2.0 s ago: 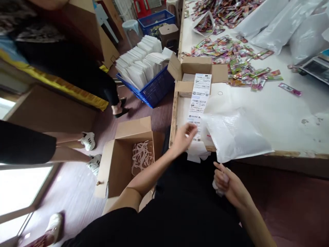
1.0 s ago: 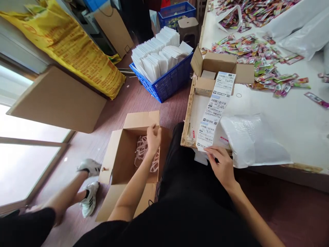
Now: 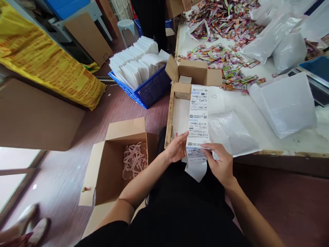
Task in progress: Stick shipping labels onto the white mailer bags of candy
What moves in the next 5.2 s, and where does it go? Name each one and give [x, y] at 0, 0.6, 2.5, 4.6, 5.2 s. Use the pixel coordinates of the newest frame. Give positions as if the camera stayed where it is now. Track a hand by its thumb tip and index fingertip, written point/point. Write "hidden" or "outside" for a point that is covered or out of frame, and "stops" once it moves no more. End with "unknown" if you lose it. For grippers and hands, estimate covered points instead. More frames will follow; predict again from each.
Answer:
strip of shipping labels: [198, 123] [186, 118] [187, 117] [193, 113] [193, 113]
white bubble mailer: [285, 104] [285, 104] [287, 103] [257, 143] [240, 136]
printed shipping label: [197, 133] [245, 123] hidden hidden hidden
left hand: [193, 133]/[201, 142] [185, 128]/[192, 128] [187, 130]/[188, 132] [220, 148]/[229, 134] [213, 135]/[203, 142]
right hand: [204, 150]/[200, 147] [245, 117]/[248, 119] [267, 112]/[269, 110] [297, 170]/[305, 156] [262, 155]/[262, 165]

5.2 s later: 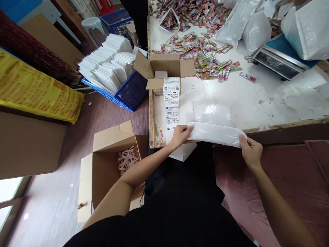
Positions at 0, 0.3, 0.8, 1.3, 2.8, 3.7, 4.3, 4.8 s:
strip of shipping labels: [172, 110] [172, 110] [172, 110] [171, 112] [158, 107] [167, 106] stops
white bubble mailer: [215, 123] [213, 128] [200, 127] [200, 127] [200, 127] [200, 127] [216, 122] hidden
printed shipping label: hidden hidden hidden hidden [239, 131] [201, 121] [217, 118] hidden
thin adhesive backing strip: hidden [214, 166] [178, 182] hidden hidden hidden hidden hidden
left hand: [193, 127]/[185, 136] [197, 127]/[193, 127] [176, 134]/[175, 131] unknown
right hand: [240, 136]/[241, 146] [229, 145]/[234, 152] [199, 147]/[195, 160] [168, 112]/[169, 110] [256, 109]/[243, 106] [188, 133]/[190, 117] [238, 117]/[241, 117] [274, 95]/[258, 99]

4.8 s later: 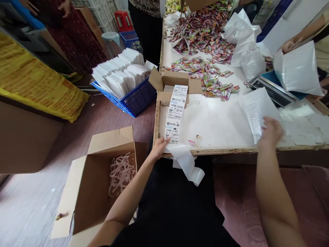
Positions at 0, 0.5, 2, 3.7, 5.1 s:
white bubble mailer: [260, 113] [243, 117] [211, 142] [216, 142] [218, 140]
left hand: [171, 137]/[173, 140] [169, 138]/[166, 133] [199, 161]/[196, 171] [190, 151]/[209, 144] [173, 123]/[170, 121]
right hand: [273, 119]/[258, 121] [243, 125]/[242, 123] [203, 163]/[200, 160] [252, 155]/[253, 141] [200, 161]/[198, 163]

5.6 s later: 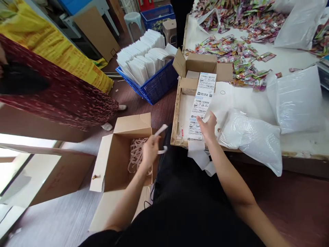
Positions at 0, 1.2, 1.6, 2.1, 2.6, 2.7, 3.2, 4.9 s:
strip of shipping labels: [201, 110] [193, 107] [195, 111] [193, 111] [196, 109] [196, 112] [196, 111] [203, 106]
white bubble mailer: [252, 139] [252, 139] [252, 139] [257, 132] hidden hidden hidden hidden
white bubble mailer: [297, 101] [297, 101] [297, 101] [297, 101] [297, 101] [308, 96] [282, 100] [256, 144]
printed shipping label: hidden [266, 129] [245, 131] [237, 129] hidden hidden hidden hidden
left hand: [159, 140]/[161, 140] [194, 120]/[198, 118] [192, 124]/[197, 124] [192, 123]/[195, 123] [194, 123]/[196, 124] [193, 123]/[196, 124] [191, 125]/[187, 120] [212, 139]/[223, 133]
right hand: [197, 116]/[204, 113] [265, 140]/[259, 142] [237, 125]/[241, 117] [258, 136]/[273, 138] outside [312, 128]/[313, 125] [280, 124]/[288, 119] [283, 171]/[287, 158]

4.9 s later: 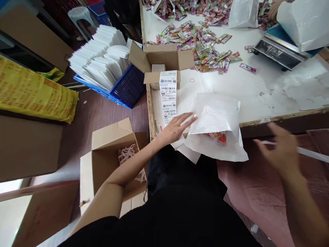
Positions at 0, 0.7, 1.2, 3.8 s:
strip of shipping labels: [169, 99] [169, 99] [173, 107] [148, 99]
white bubble mailer: [216, 126] [215, 117] [203, 116] [203, 116]
printed shipping label: hidden hidden [178, 118] [231, 99]
thin adhesive backing strip: [306, 152] [230, 159] [189, 168] [235, 136]
left hand: [186, 131]/[195, 122] [194, 123]/[191, 123] [169, 113]/[166, 112] [155, 109]/[159, 112]
right hand: [249, 142]/[250, 130] [233, 131]/[235, 139] [199, 141]/[200, 147] [212, 108]/[220, 105]

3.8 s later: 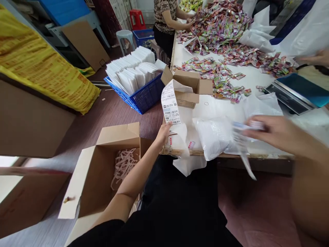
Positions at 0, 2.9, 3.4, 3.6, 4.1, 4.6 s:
strip of shipping labels: [171, 111] [184, 108] [185, 111] stops
white bubble mailer: [262, 108] [235, 151] [239, 149] [239, 147] [241, 143] [237, 147]
thin adhesive backing strip: [247, 163] [242, 189] [233, 192] [234, 195] [243, 197] hidden
left hand: [173, 120]/[175, 124] [192, 132]/[193, 129] [233, 180]/[233, 188] [230, 168]/[235, 172] [225, 158]/[231, 155] [207, 146]/[206, 153]
right hand: [227, 132]/[234, 130] [261, 167]/[251, 168] [238, 174]/[236, 180] [237, 175]/[236, 184] [238, 172]/[239, 183] [206, 153]/[206, 153]

